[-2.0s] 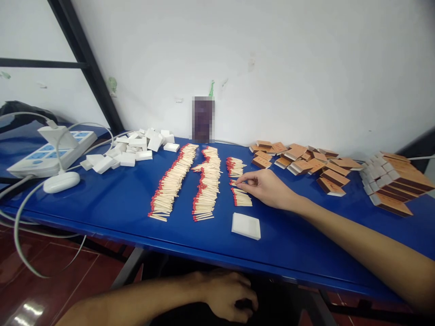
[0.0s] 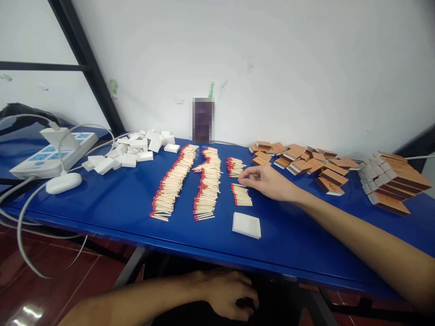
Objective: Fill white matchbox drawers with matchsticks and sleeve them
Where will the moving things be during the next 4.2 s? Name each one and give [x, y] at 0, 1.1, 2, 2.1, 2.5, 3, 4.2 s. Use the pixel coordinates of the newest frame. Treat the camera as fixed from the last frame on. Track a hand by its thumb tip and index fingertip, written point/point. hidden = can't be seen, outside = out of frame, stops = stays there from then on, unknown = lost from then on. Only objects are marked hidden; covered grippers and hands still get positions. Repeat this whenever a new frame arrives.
right hand: [239, 180]/[239, 185] [237, 177]/[235, 178] [237, 180]/[238, 184] [237, 182]/[238, 186] [238, 176]/[237, 178] [238, 174]/[235, 176] [239, 181]/[239, 184]

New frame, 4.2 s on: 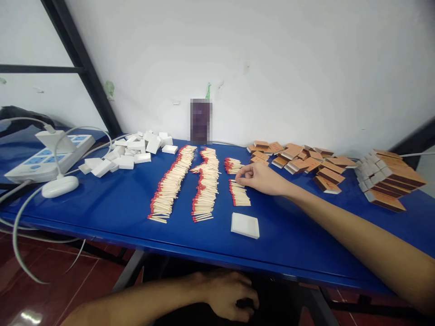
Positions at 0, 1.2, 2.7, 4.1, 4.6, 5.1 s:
right hand: [237, 181]/[238, 184] [235, 175]/[232, 177] [239, 174]/[235, 176] stops

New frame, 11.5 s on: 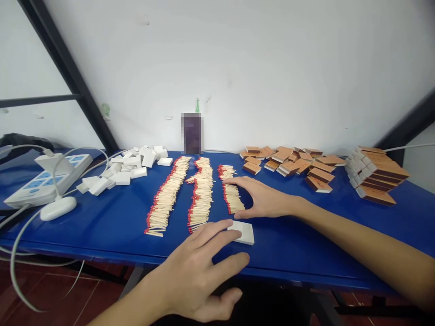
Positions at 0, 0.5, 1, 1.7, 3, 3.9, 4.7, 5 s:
white matchbox drawer: [243, 233] [243, 233] [243, 233] [243, 233] [243, 233] [243, 233] [237, 225] [238, 225]
large bunch of red-tipped matchsticks: [233, 198] [234, 197] [232, 198] [232, 200] [234, 199] [240, 206] [238, 223] [239, 224]
left hand: [233, 284]/[247, 261] [242, 284]/[247, 252] [242, 284]/[248, 251] [240, 282]/[250, 250] [241, 285]/[250, 251] [239, 292]/[247, 271] [232, 255]/[237, 234] [232, 255]/[237, 234]
right hand: [235, 219]/[222, 182] [232, 211]/[224, 185] [231, 210]/[224, 194] [233, 209]/[224, 197] [231, 203]/[225, 201] [237, 211]/[230, 209] [235, 230]/[230, 232] [240, 233]/[232, 233]

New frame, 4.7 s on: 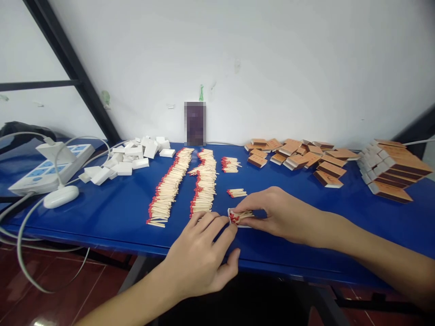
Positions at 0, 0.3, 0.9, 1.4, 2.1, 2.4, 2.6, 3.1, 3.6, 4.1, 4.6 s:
right hand: [238, 223]/[233, 225] [244, 227]/[235, 226] [251, 224]/[239, 219] [250, 220]/[251, 220] [255, 226]/[247, 219] [252, 223]/[247, 215] [252, 223]/[249, 215] [262, 224]/[249, 209] [254, 223]/[251, 226] [256, 226]/[246, 225] [253, 226]/[252, 229]

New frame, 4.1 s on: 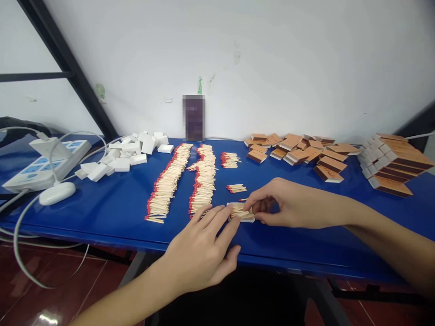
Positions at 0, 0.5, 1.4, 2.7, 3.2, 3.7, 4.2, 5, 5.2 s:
right hand: [256, 221]/[246, 220] [252, 221]/[251, 224] [248, 206]/[247, 209] [240, 192]/[239, 192] [239, 191]/[235, 192] [238, 191]/[236, 194] [238, 191]/[233, 193] [240, 194]/[238, 196] [240, 195]/[239, 196]

